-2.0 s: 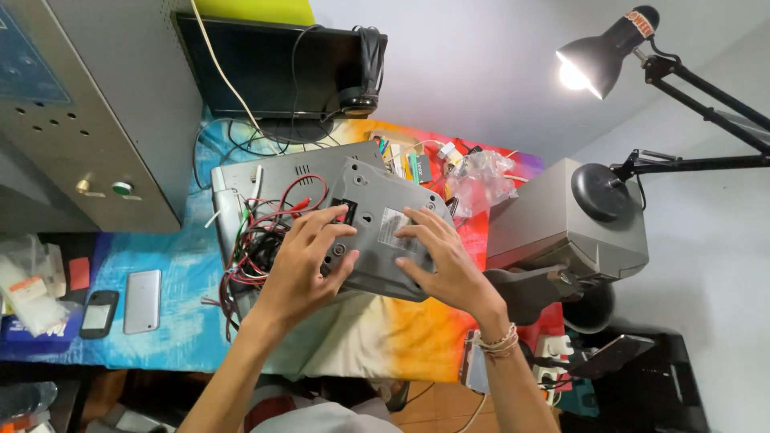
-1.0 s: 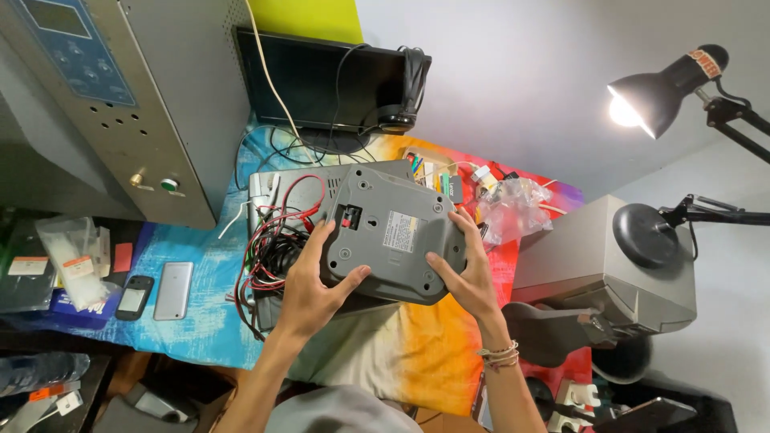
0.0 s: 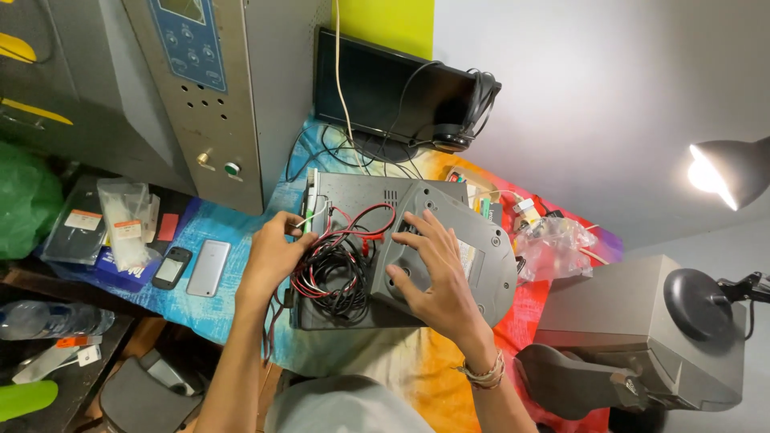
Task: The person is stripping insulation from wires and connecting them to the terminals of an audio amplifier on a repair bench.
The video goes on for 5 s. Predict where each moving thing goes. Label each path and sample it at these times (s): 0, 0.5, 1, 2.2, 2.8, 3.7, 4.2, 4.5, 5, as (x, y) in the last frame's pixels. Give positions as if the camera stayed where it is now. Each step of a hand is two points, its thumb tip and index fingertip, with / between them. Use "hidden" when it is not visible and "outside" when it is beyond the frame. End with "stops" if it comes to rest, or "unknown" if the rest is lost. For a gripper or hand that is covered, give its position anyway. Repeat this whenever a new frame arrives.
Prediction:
white and green toothbrush: (313, 213) (265, 183) (410, 238) (401, 262) (480, 263) (492, 207) (515, 229) (544, 255) (573, 282)
red and black speaker wire: (378, 207) (378, 207) (378, 207) (400, 190) (474, 150) (436, 190) (459, 197) (463, 208) (474, 219)
tangled black cable bundle with red clip leads: (332, 275) (332, 275) (332, 275) (271, 272) (300, 288) stops
left hand: (314, 235)/(302, 226) (260, 210)/(257, 197) (359, 254)/(358, 242) (382, 245)/(381, 232) (499, 204)/(490, 194) (446, 255)/(444, 234) (466, 278)/(469, 249) (493, 279)/(504, 256) (515, 276)/(514, 272)
right hand: (388, 270)/(391, 237) (386, 264)/(387, 234) (402, 229)/(388, 238) (356, 301)/(388, 276) (438, 274)/(465, 267) (468, 234)/(488, 231) (496, 255)/(519, 256) (524, 277)/(541, 270) (539, 291)/(565, 298)

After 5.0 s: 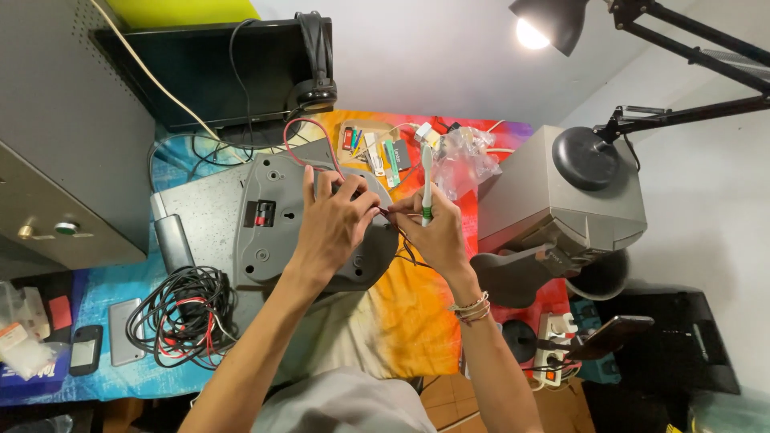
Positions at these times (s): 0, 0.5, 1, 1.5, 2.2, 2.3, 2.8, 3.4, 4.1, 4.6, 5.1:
white and green toothbrush: (427, 192) (496, 235) (481, 238) (455, 260) (437, 269) (437, 265) (461, 254) (451, 251) stops
red and black speaker wire: (337, 168) (404, 195) (447, 218) (429, 255) (423, 247) (423, 247) (423, 247) (423, 247) (423, 247) hidden hidden
tangled black cable bundle with red clip leads: (184, 315) (184, 315) (184, 315) (184, 315) (184, 315) (184, 315) (184, 315) (184, 315) (184, 315) (179, 314) (179, 330)
left hand: (375, 210)/(373, 207) (434, 227)/(433, 226) (464, 262)/(474, 244) (434, 288)/(436, 282) (437, 287)/(437, 282) (431, 288)/(431, 283) (422, 299)/(421, 296) (406, 291)/(408, 293) (265, 371)/(267, 366) (116, 338)/(89, 302) (80, 374)/(66, 338)
right hand: (396, 215)/(416, 213) (468, 232)/(493, 241) (469, 256)/(486, 259) (459, 253)/(455, 267) (450, 259)/(448, 263) (449, 258)/(448, 264) (476, 243)/(479, 248) (423, 260)/(418, 266) (300, 332)/(292, 338) (199, 338)/(207, 311) (158, 364)/(167, 335)

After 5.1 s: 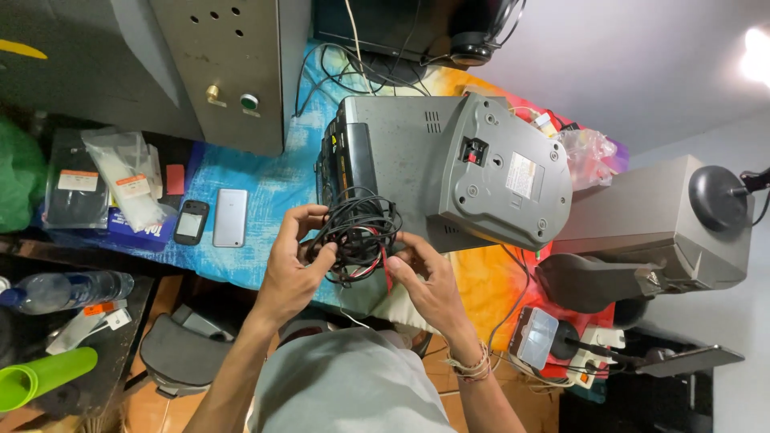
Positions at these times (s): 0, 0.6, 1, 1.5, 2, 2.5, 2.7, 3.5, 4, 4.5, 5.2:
tangled black cable bundle with red clip leads: (359, 236) (346, 251) (336, 237) (352, 210) (364, 202) (371, 206) (371, 204) (372, 204) (371, 198) (369, 198) (359, 198)
left hand: (328, 247)/(323, 211) (319, 266)/(310, 233) (311, 252)/(309, 231) (331, 232)/(335, 215) (336, 221)/(328, 201) (353, 228)/(336, 210) (358, 227)/(340, 209) (355, 222)/(344, 208) (346, 222)/(340, 206) (349, 222)/(339, 204) (326, 220)/(328, 216)
right hand: (391, 260)/(391, 237) (391, 311)/(375, 268) (429, 302)/(409, 264) (434, 342)/(441, 275) (445, 303)/(435, 274) (464, 267)/(449, 243) (463, 260)/(447, 235) (454, 246)/(441, 221) (444, 244)/(430, 221) (443, 243)/(430, 221) (439, 247)/(426, 225)

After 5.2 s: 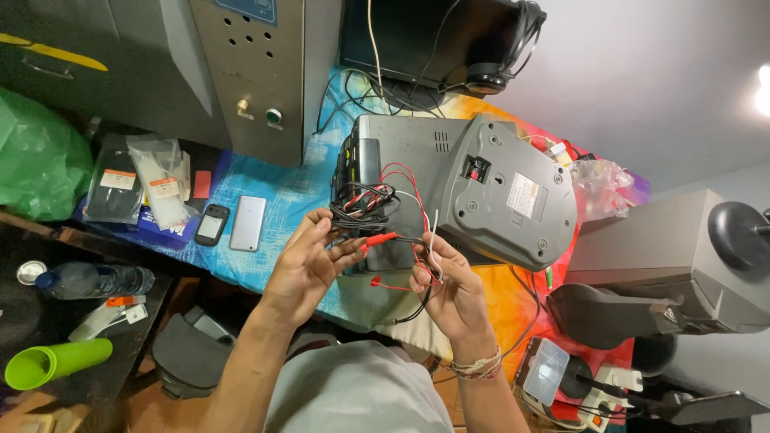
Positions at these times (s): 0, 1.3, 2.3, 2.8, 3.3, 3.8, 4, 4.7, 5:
tangled black cable bundle with red clip leads: (363, 208) (277, 202) (216, 210) (208, 217) (213, 216) (214, 216) (213, 217) stops
left hand: (325, 222)/(328, 220) (257, 234)/(245, 222) (229, 256)/(257, 260) (227, 261)/(237, 251) (230, 258)/(241, 245) (229, 260)/(241, 247) (227, 263)/(240, 250) (224, 267)/(230, 270) (220, 268)/(225, 282)
right hand: (433, 257)/(422, 236) (364, 267)/(347, 239) (314, 272)/(324, 297) (317, 245)/(329, 288) (319, 240)/(333, 284) (309, 241)/(330, 286) (308, 242)/(331, 289) (323, 243)/(320, 308) (336, 234)/(314, 290)

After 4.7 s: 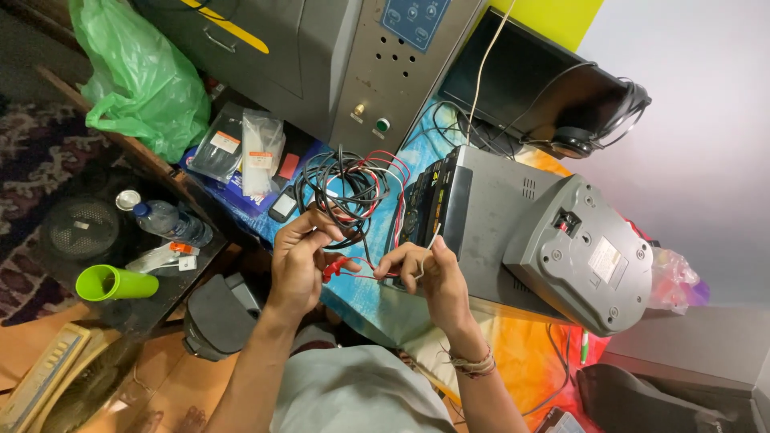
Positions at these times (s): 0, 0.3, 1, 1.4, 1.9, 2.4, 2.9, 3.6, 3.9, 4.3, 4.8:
tangled black cable bundle with red clip leads: (342, 195) (345, 196) (351, 210) (342, 201) (352, 213) (368, 232) (377, 238) (369, 253) (353, 255) (350, 253) (356, 248)
left hand: (331, 238)/(336, 242) (331, 237)/(333, 250) (309, 227)/(324, 252) (327, 228)/(296, 242) (337, 245)/(314, 243) (350, 250)/(340, 235) (352, 237)/(355, 222) (359, 234)/(370, 233) (346, 254)/(357, 235) (342, 243)/(332, 253) (291, 203)/(286, 230)
right hand: (442, 240)/(417, 297) (450, 236)/(414, 280) (412, 236)/(413, 219) (435, 240)/(429, 241) (410, 252)/(404, 264) (412, 246)/(403, 227) (406, 248)/(401, 229) (385, 254)/(388, 250) (370, 253)/(373, 247) (374, 253)/(378, 245) (389, 248)/(390, 247)

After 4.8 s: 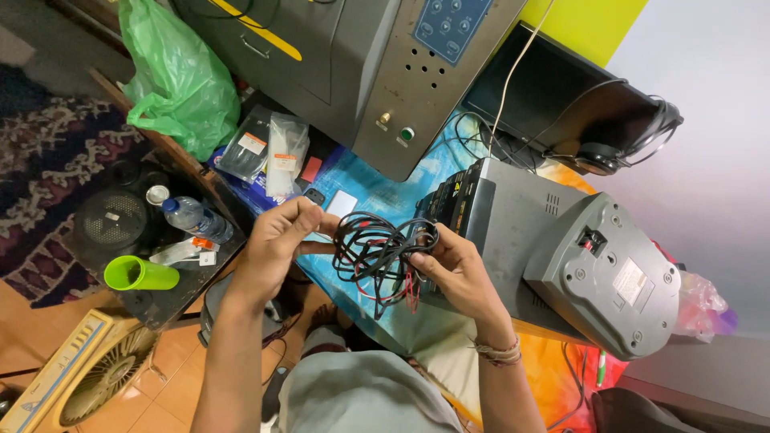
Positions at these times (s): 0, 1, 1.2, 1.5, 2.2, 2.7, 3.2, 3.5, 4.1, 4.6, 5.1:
tangled black cable bundle with red clip leads: (381, 255) (399, 254) (409, 255) (389, 225) (383, 216) (373, 205) (381, 191) (393, 192) (397, 201) (376, 191) (396, 223)
left hand: (322, 209)/(315, 234) (401, 265)/(401, 255) (410, 263)/(413, 248) (388, 218)/(389, 214) (382, 209)/(381, 200) (376, 198)/(376, 189) (390, 179)/(384, 181) (397, 191)/(385, 197) (424, 229)/(398, 190) (377, 189)/(374, 185) (394, 217)/(398, 205)
right hand: (414, 256)/(414, 256) (429, 250)/(423, 253) (440, 246)/(425, 244) (446, 263)/(441, 258) (450, 255)/(438, 261) (443, 284)/(447, 289) (431, 317)/(417, 300) (444, 334)/(434, 332) (435, 284)/(433, 279) (444, 310)/(453, 296) (450, 262)/(449, 226)

